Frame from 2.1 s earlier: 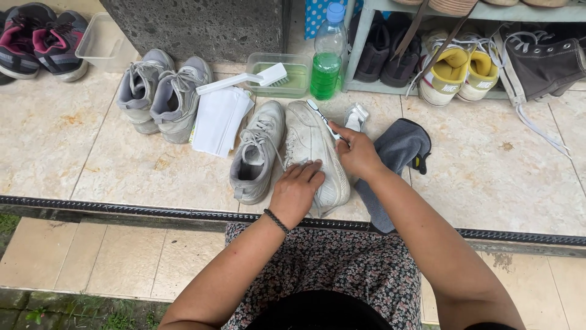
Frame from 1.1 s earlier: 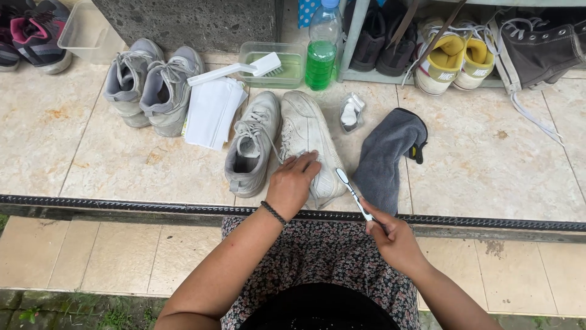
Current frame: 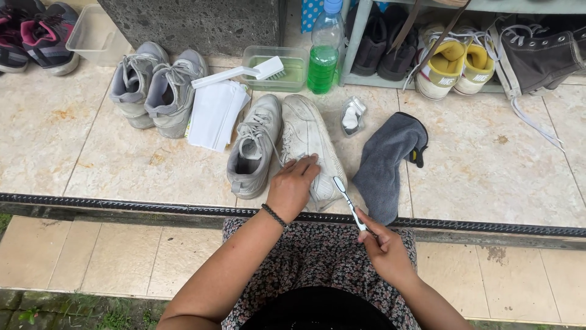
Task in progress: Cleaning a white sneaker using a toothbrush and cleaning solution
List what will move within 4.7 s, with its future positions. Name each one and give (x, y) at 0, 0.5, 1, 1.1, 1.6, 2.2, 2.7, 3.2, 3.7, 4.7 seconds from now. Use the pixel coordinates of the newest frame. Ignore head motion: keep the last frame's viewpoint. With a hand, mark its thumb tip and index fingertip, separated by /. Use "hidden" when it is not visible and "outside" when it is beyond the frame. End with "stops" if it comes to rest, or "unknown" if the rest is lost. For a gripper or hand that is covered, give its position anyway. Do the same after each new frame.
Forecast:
white and black toothbrush: (351, 205) (355, 192) (350, 180) (356, 194) (332, 143) (325, 117) (312, 103) (315, 107) (330, 115) (306, 92)
right hand: (366, 235)/(358, 208) (369, 219)/(361, 194) (363, 207)/(355, 182) (370, 223)/(363, 197) (348, 164)/(338, 146) (345, 134)/(330, 118) (331, 115)/(314, 104) (335, 119)/(318, 107) (355, 126)/(335, 115) (323, 98)/(307, 93)

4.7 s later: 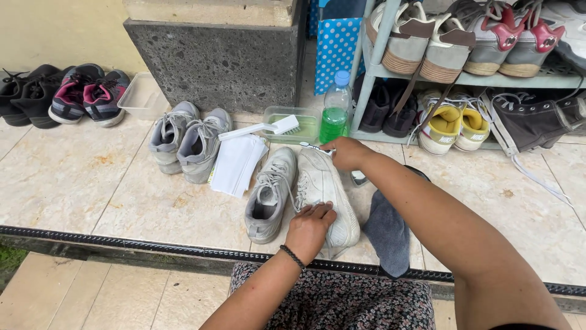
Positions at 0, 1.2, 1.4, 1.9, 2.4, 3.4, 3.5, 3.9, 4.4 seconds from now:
white and black toothbrush: (320, 149) (321, 154) (330, 159) (314, 156) (326, 159) (336, 164) (345, 172) (320, 154) (332, 164)
right hand: (335, 155)/(320, 151) (337, 161)/(322, 156) (350, 167)/(333, 161) (331, 162)/(315, 157) (346, 167)/(330, 160) (359, 175)/(341, 165) (369, 183)/(350, 172) (338, 161)/(321, 154) (351, 177)/(335, 164)

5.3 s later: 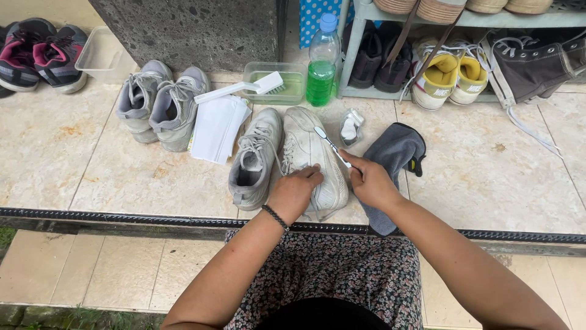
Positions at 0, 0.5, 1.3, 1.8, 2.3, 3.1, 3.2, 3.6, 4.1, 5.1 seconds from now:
white and black toothbrush: (335, 149) (328, 129) (347, 194) (343, 185) (343, 180) (359, 174) (366, 151) (359, 139) stops
left hand: (310, 184)/(323, 178) (308, 183)/(323, 180) (306, 185)/(320, 182) (306, 186)/(319, 183) (308, 185)/(320, 183) (307, 184)/(318, 181) (306, 185)/(319, 181) (303, 189)/(313, 186) (298, 192)/(315, 187) (315, 219)/(317, 188)
right hand: (355, 172)/(341, 154) (346, 149)/(333, 132) (368, 220)/(353, 196) (362, 209)/(347, 186) (363, 204)/(350, 183) (378, 199)/(368, 175) (379, 179)/(372, 155) (364, 157)/(363, 142) stops

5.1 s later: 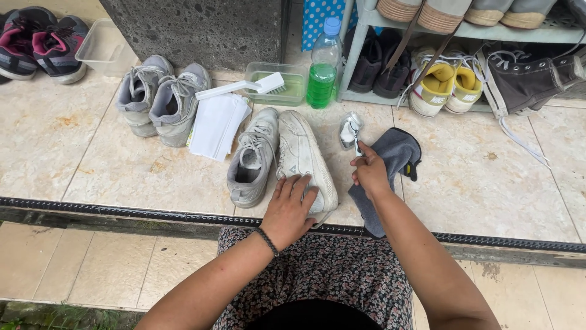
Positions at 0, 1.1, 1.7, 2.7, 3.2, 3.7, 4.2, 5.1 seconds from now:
white sneaker: (303, 160) (303, 143) (303, 145) (310, 147) (309, 144) (304, 140) stops
white and black toothbrush: (356, 142) (344, 171) (345, 189) (346, 203) (345, 198) (341, 183) (342, 186) (338, 165)
left hand: (311, 218)/(314, 188) (311, 178)/(312, 157) (310, 179)/(312, 161) (315, 183)/(317, 166) (309, 178)/(312, 161) stops
right hand: (360, 160)/(361, 145) (351, 203)/(349, 176) (353, 224)/(351, 196) (358, 237)/(353, 207) (350, 237)/(351, 205) (344, 221)/(346, 190) (344, 224)/(348, 193) (339, 201)/(342, 171)

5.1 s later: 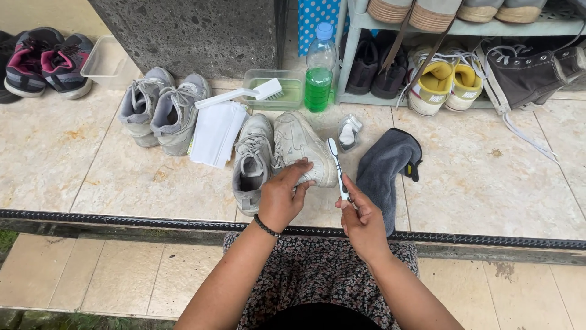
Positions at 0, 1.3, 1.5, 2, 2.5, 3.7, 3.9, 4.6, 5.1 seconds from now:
white sneaker: (303, 149) (305, 156) (306, 155) (305, 156) (304, 158) (303, 163) stops
white and black toothbrush: (339, 171) (348, 206) (344, 183) (342, 181) (340, 181) (331, 154) (339, 191) (340, 199) (333, 174)
left hand: (310, 183)/(309, 165) (316, 187)/(316, 172) (316, 191)/(318, 177) (310, 194)/(311, 178) (310, 197)/(316, 185) (302, 204)/(309, 194) stops
right hand: (341, 207)/(343, 177) (356, 242)/(355, 212) (355, 214)/(352, 187) (352, 213)/(348, 187) (355, 211)/(348, 186) (346, 178)/(337, 157) (360, 217)/(346, 194) (363, 227)/(349, 201) (352, 198)/(341, 176)

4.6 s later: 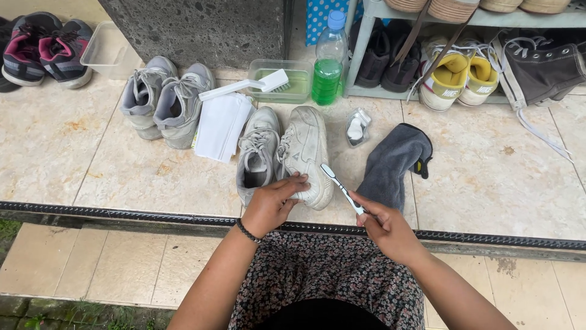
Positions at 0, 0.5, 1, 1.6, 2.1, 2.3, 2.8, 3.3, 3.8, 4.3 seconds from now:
white sneaker: (307, 157) (306, 155) (307, 156) (306, 156) (307, 155) (308, 154) (308, 154) (308, 152) (309, 152) (314, 141)
white and black toothbrush: (343, 191) (336, 164) (332, 140) (333, 141) (333, 136) (335, 168) (329, 134) (335, 149) (340, 166) (376, 148)
left hand: (302, 199)/(308, 189) (302, 197)/(308, 186) (303, 200)/(310, 190) (302, 198)/(308, 187) (303, 198)/(309, 190) (304, 197)/(308, 189) (306, 197)/(310, 189) (307, 196)/(312, 186) (312, 193)/(317, 183) (314, 165)/(310, 147)
right hand: (366, 219)/(353, 192) (355, 189)/(344, 166) (348, 163)/(337, 142) (349, 165)/(338, 143) (348, 160)/(338, 138) (356, 194)/(343, 170) (346, 155)/(334, 136) (353, 172)/(342, 152) (361, 191)/(348, 168) (388, 178)/(385, 153)

